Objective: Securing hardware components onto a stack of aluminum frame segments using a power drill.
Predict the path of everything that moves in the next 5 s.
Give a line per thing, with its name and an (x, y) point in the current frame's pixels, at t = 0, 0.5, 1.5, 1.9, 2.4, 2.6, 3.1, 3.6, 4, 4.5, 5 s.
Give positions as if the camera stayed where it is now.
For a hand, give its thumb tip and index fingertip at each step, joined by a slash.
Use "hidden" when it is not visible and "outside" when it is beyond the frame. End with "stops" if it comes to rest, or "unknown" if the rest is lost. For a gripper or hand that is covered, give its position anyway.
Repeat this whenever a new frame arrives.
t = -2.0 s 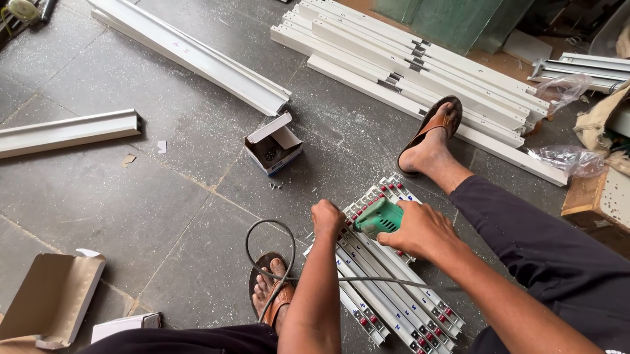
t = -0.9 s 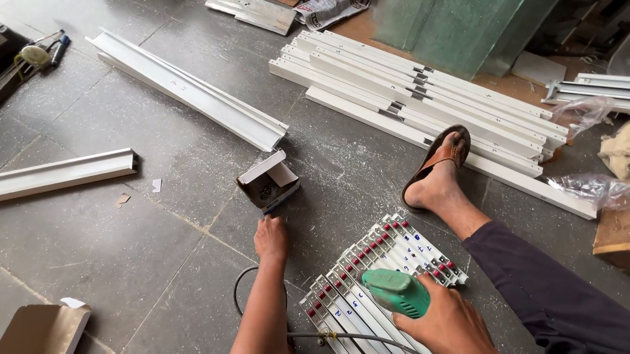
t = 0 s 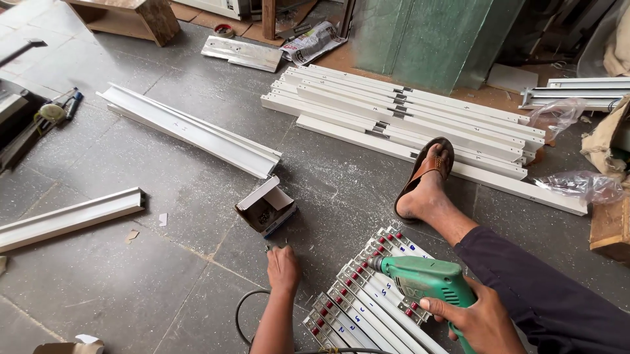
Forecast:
green power drill: (425, 279) (426, 283) (419, 285) (424, 284) (419, 276) (418, 276) (436, 272) (438, 282) (428, 287) (425, 286) (388, 274)
small screw: hidden (351, 259) (346, 260) (345, 253) (346, 249) (347, 247) (361, 245) (367, 269) hidden hidden hidden
left hand: (290, 254)/(292, 254) (342, 255)/(347, 256) (342, 254)/(347, 260) (340, 248)/(345, 253) (339, 247)/(347, 247) (340, 246)/(349, 246) (329, 246)/(332, 251) (344, 269)/(344, 265) (346, 267)/(346, 264) (346, 267)/(347, 265) (345, 268)/(343, 267)
right hand: (421, 297)/(437, 294) (420, 301)/(430, 302) (415, 302)/(424, 300) (424, 289)/(420, 293) (418, 283)/(418, 291) (420, 279)/(419, 288) (435, 279)/(436, 286) (438, 290)/(451, 293) (424, 298)/(439, 299) (423, 299)/(440, 304) (388, 294)/(403, 268)

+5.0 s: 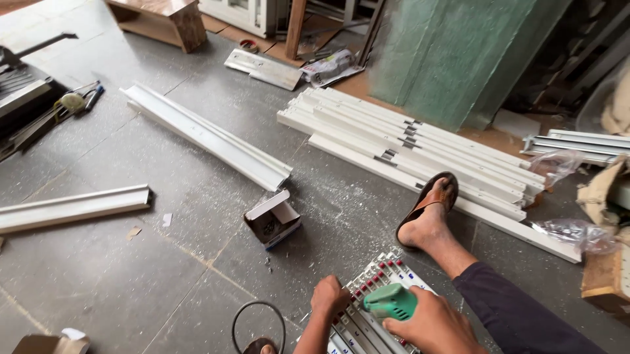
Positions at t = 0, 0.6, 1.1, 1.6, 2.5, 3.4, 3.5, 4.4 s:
green power drill: (390, 302) (386, 301) (383, 301) (378, 299) (396, 317) (434, 310) (432, 310) (428, 309)
small screw: hidden hidden hidden hidden (271, 264) (359, 286) (359, 286) (364, 291)
left hand: (342, 292)/(340, 291) (341, 291)/(340, 290) (340, 293)/(342, 291) (343, 294)/(344, 297) (278, 278)/(275, 275) (357, 282)/(361, 286) (357, 281)/(361, 287) (366, 286)/(360, 294)
right hand: (390, 322)/(405, 298) (391, 327)/(409, 290) (387, 329)/(402, 295) (387, 329)/(399, 290) (404, 348)/(416, 314) (428, 327)/(440, 326) stops

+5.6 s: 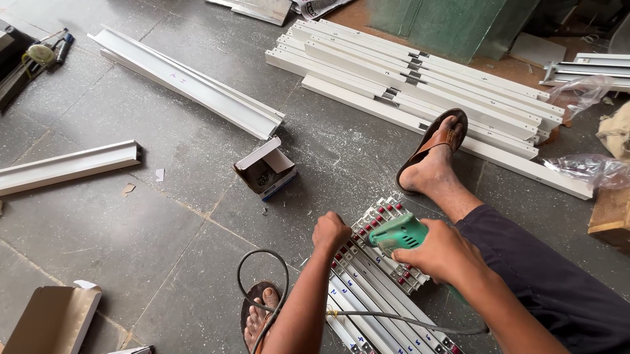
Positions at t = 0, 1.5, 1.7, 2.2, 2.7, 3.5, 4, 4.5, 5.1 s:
green power drill: (398, 234) (377, 252) (379, 263) (413, 250) (393, 240) (384, 227) (430, 261) (421, 259) (411, 256)
right hand: (395, 256)/(412, 241) (386, 279)/(398, 244) (384, 293)/(400, 262) (407, 274)/(422, 251) (389, 262)/(412, 243) (385, 250)/(397, 231) (392, 188)/(400, 176) (428, 234)/(435, 213) (419, 277)/(423, 235)

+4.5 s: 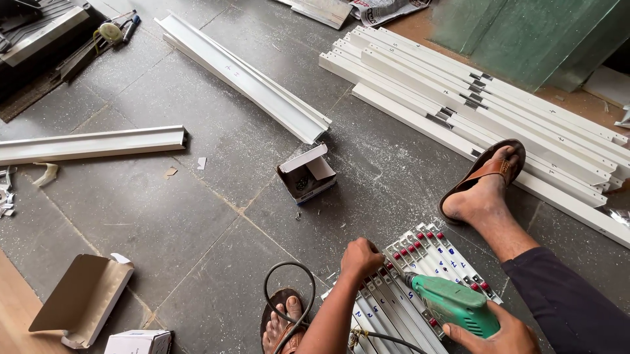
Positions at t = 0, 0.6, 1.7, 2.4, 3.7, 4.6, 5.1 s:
green power drill: (454, 304) (447, 302) (435, 288) (440, 281) (500, 315) (489, 312) (488, 313)
small screw: hidden hidden (298, 215) (298, 215) (298, 215) (298, 212) (331, 221)
left hand: (378, 258)/(376, 254) (376, 258)/(378, 258) (377, 257)/(380, 259) (376, 259)/(378, 260) (296, 223)/(299, 221) (309, 235)/(301, 227) (322, 230)/(320, 229)
right hand: (467, 279)/(477, 257) (455, 328)/(464, 281) (425, 314)/(430, 266) (424, 287)/(446, 296) (512, 329)/(517, 328) (500, 329)/(501, 328) (498, 327)/(495, 327)

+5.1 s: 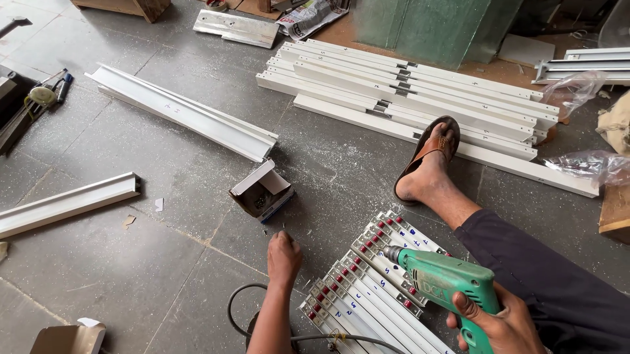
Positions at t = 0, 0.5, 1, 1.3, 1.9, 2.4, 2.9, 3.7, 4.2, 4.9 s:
green power drill: (448, 280) (454, 277) (462, 271) (457, 275) (449, 262) (449, 265) (431, 266) (409, 252) (400, 244) (394, 249)
small screw: (299, 232) (334, 232) (370, 232) (373, 232) (366, 223) (376, 241) hidden hidden hidden hidden
left hand: (291, 244)/(289, 244) (332, 229)/(339, 218) (358, 221)/(360, 226) (365, 228)/(372, 230) (358, 222)/(365, 225) (353, 238)/(353, 234) (349, 241)/(355, 240) (352, 245)/(355, 247) (357, 245)/(357, 247) (358, 245)/(356, 249)
right hand: (455, 291)/(459, 291) (464, 291)/(466, 290) (476, 283)/(467, 282) (476, 286)/(464, 287) (460, 255)/(436, 270) (449, 268)/(455, 273) (426, 273)/(441, 277) (398, 261)/(418, 258) (395, 260)/(413, 254) (393, 268)/(409, 254)

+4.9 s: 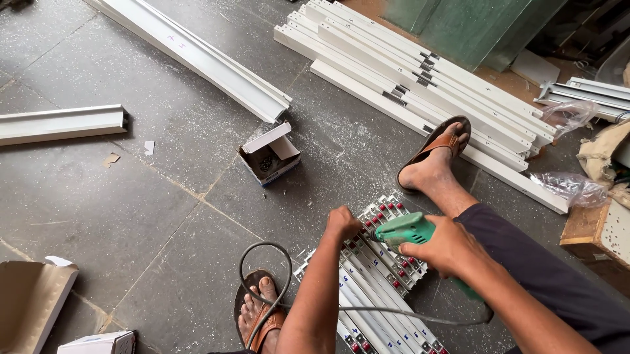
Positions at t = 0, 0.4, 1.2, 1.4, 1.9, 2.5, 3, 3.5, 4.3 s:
green power drill: (406, 231) (404, 238) (430, 248) (441, 241) (439, 249) (439, 249) (440, 248) (432, 247) (419, 232)
small screw: (265, 195) (265, 195) (335, 202) (357, 205) (406, 210) (406, 214) (406, 216) (407, 220) hidden
left hand: (352, 222)/(348, 226) (317, 204)/(313, 203) (263, 192)/(262, 189) (327, 200)/(333, 197) (360, 215)/(363, 215) (358, 211)/(362, 214) (361, 214)/(370, 213) (362, 222)/(373, 221) (346, 206)/(350, 204)
right hand: (403, 248)/(418, 238) (402, 260)/(415, 235) (420, 263)/(432, 262) (438, 254)/(443, 256) (440, 259)/(444, 261) (437, 260)/(441, 262) (436, 258)/(439, 261) (424, 258)/(432, 262) (407, 242)/(424, 245)

